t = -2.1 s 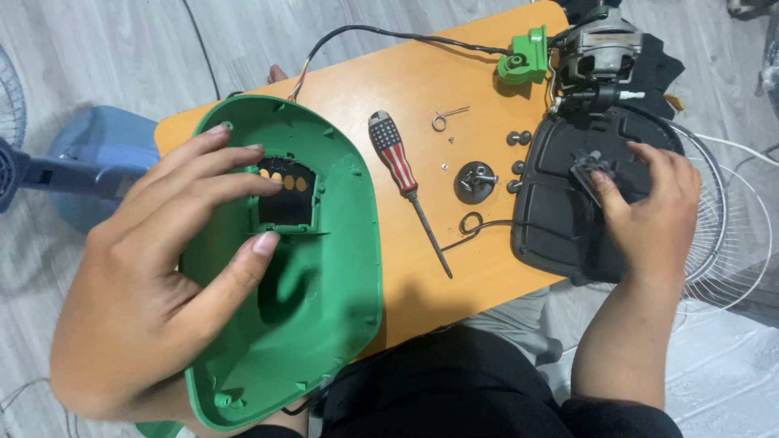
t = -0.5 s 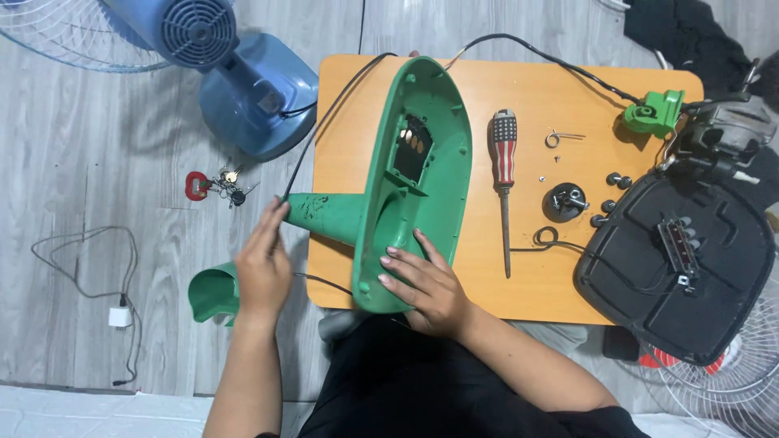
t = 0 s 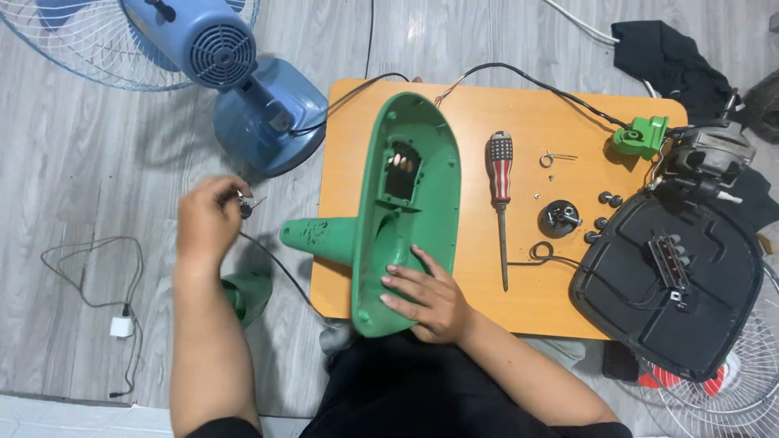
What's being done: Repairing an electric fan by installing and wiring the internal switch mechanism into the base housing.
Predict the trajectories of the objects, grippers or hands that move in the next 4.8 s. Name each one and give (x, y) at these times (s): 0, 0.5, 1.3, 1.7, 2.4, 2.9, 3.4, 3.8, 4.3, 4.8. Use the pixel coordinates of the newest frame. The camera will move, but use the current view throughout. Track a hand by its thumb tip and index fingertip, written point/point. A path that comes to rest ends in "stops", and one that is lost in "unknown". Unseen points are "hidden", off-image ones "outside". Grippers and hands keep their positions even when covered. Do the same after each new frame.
green plastic fan base housing: (399, 217) (380, 233) (389, 228) (422, 228) (410, 228) (421, 231) (421, 243) (489, 220) (477, 223) (473, 242)
black power cord: (270, 255) (294, 201) stops
left hand: (231, 198)/(250, 200) (300, 180)/(284, 159) (275, 243)/(271, 231) (303, 275)/(278, 248) (307, 269)/(295, 250) (307, 254)/(306, 241) (353, 215)/(343, 162) (404, 213)/(392, 151) (406, 238)/(371, 182) (400, 302)/(382, 234)
right hand: (410, 324)/(379, 301) (408, 327)/(374, 312) (412, 333)/(382, 313) (425, 321)/(420, 321) (417, 319)/(406, 302) (432, 317)/(415, 307) (446, 351)/(426, 334) (538, 297)/(534, 270) (536, 283)/(530, 256) (520, 265)/(514, 246)

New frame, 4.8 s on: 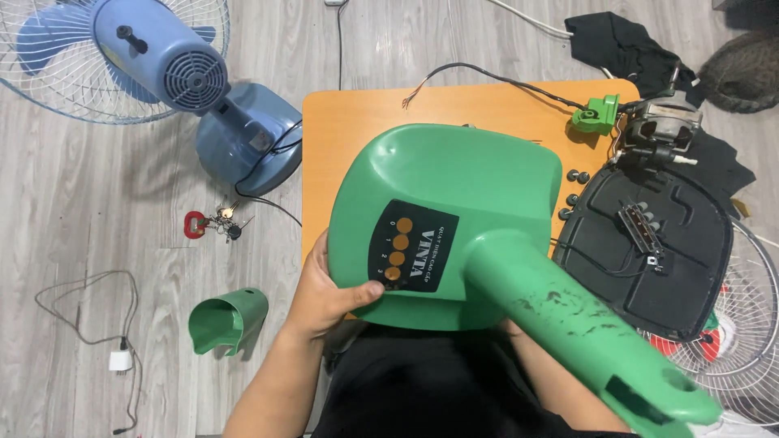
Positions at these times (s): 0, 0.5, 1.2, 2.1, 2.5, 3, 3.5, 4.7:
green plastic fan base housing: (456, 237) (464, 243) (438, 230) (422, 243) (442, 265) (402, 232) (396, 241) (338, 213)
left hand: (387, 293)/(366, 234) (400, 301)/(374, 245) (365, 293)/(356, 247) (323, 251)/(313, 219) (357, 295)/(354, 270) (307, 247)/(302, 247) (305, 251)/(301, 250) (269, 255)/(256, 255)
right hand: (509, 258)/(501, 241) (508, 252)/(499, 236) (510, 251)/(500, 237) (523, 292)/(511, 280) (562, 288)/(550, 280) (564, 335)/(540, 323) (506, 252)/(528, 233) (626, 254)/(649, 229)

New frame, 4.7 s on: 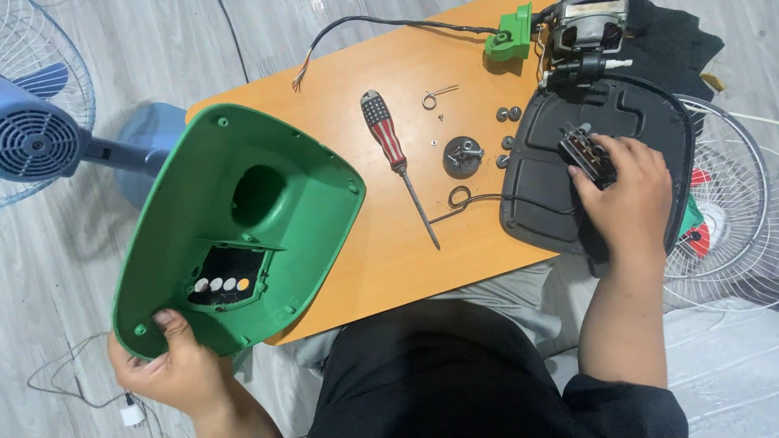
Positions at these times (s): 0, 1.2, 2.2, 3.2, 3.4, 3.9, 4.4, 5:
green plastic fan base housing: (237, 229) (251, 236) (280, 224) (204, 216) (217, 228) (214, 248) (227, 242) (224, 192)
gray push-button switch assembly with wires: (587, 156) (727, 153) (539, 201) (455, 321) (471, 304) (504, 306) (509, 329) (377, 334)
left hand: (163, 305)/(151, 308) (196, 323)/(165, 312) (236, 327)/(214, 298) (166, 309)/(133, 319) (156, 350)/(108, 354) (136, 357)/(102, 399) (170, 349)/(147, 373) (174, 294)/(152, 274)
right hand: (580, 174)/(599, 139) (738, 176)/(737, 138) (576, 224)/(569, 141) (515, 311)/(506, 231) (523, 290)/(509, 212) (546, 282)/(521, 212) (559, 302)/(526, 223) (423, 306)/(418, 232)

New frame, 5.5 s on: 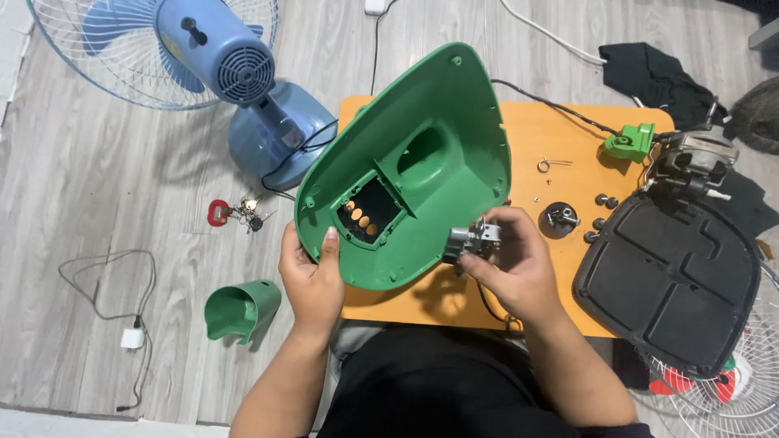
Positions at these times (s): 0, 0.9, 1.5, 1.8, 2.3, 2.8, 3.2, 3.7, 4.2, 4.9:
green plastic fan base housing: (408, 173) (400, 171) (407, 180) (409, 183) (410, 184) (413, 182) (412, 184) (403, 180) (407, 181) (464, 193)
gray push-button switch assembly with wires: (472, 243) (437, 263) (424, 261) (378, 251) (367, 234) (362, 232) (365, 232) (363, 233) (366, 236) hidden
left hand: (332, 229)/(325, 217) (336, 239)/(329, 219) (364, 257)/(351, 232) (352, 250)/(342, 225) (350, 248)/(342, 227) (348, 252)/(337, 224) (346, 253)/(335, 230) (369, 248)/(335, 223) (367, 250)/(338, 228) (404, 309)/(392, 228)
right hand: (458, 262)/(480, 221) (431, 284)/(426, 292) (410, 277)/(407, 294) (375, 270)/(377, 279) (364, 259)/(363, 266) (362, 251)/(352, 257) (390, 252)/(367, 241) (379, 237)/(372, 231) (378, 239)/(376, 230) (416, 256)/(419, 248)

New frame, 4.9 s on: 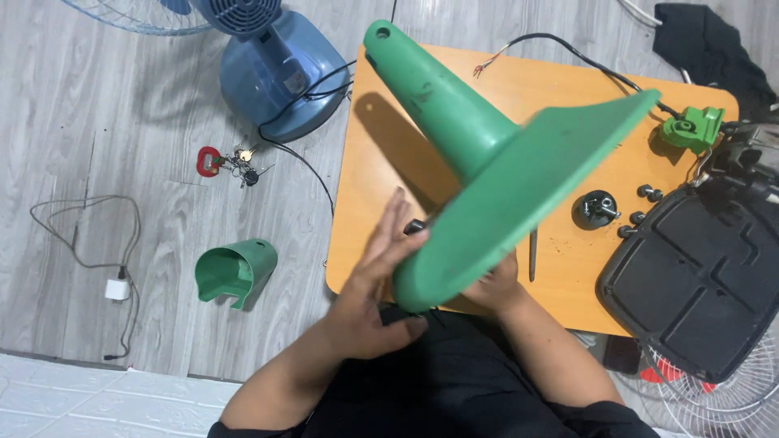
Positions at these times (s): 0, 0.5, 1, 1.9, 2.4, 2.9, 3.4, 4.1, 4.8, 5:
green plastic fan base housing: (511, 189) (534, 201) (560, 218) (564, 223) (546, 212) (453, 171) (458, 172) (452, 173) stops
gray push-button switch assembly with wires: hidden hidden hidden hidden hidden (482, 250) (463, 268) (458, 257) (423, 252) (416, 251)
left hand: (433, 325)/(428, 230) (448, 311)/(449, 242) (459, 306)/(466, 253) (466, 332)/(476, 246) (461, 335)/(466, 237) (420, 296)/(405, 216) (423, 305)/(404, 224) (424, 306)/(403, 227) (431, 312)/(406, 230) (431, 309)/(402, 234)
right hand: (438, 248)/(443, 241) (434, 246)/(444, 234) (454, 253)/(463, 240) (451, 270)/(464, 249) (444, 279)/(468, 244) (478, 284)/(522, 247) (477, 312)/(478, 254) (456, 271)/(469, 242) (419, 266)/(440, 232) (411, 267)/(434, 235)

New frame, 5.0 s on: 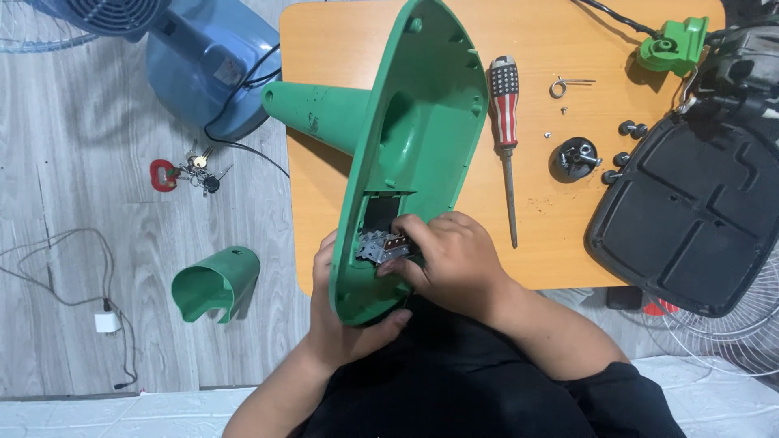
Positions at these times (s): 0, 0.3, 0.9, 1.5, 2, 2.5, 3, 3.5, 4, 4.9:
green plastic fan base housing: (402, 158) (398, 160) (398, 161) (377, 171) (350, 172) (336, 158) (328, 162) (334, 152) (308, 135) (393, 165)
gray push-button switch assembly with wires: (385, 247) (380, 245) (379, 243) (378, 249) (377, 243) (372, 237) (367, 240) (379, 241) (385, 243) (408, 235)
left hand: (406, 312)/(357, 241) (387, 295)/(352, 242) (370, 292)/(287, 238) (339, 298)/(354, 239) (326, 290)/(335, 241) (304, 280)/(299, 217) (300, 283)/(282, 219) (302, 281)/(272, 219) (292, 292)/(215, 248) (335, 268)/(307, 242)
right hand: (382, 265)/(401, 226) (384, 267)/(399, 227) (380, 269)/(392, 224) (368, 273)/(380, 220) (415, 258)/(422, 210) (465, 229)/(469, 198) (463, 237)/(467, 202) (485, 216)/(490, 205) (492, 216)/(497, 206) (475, 231)/(470, 217)

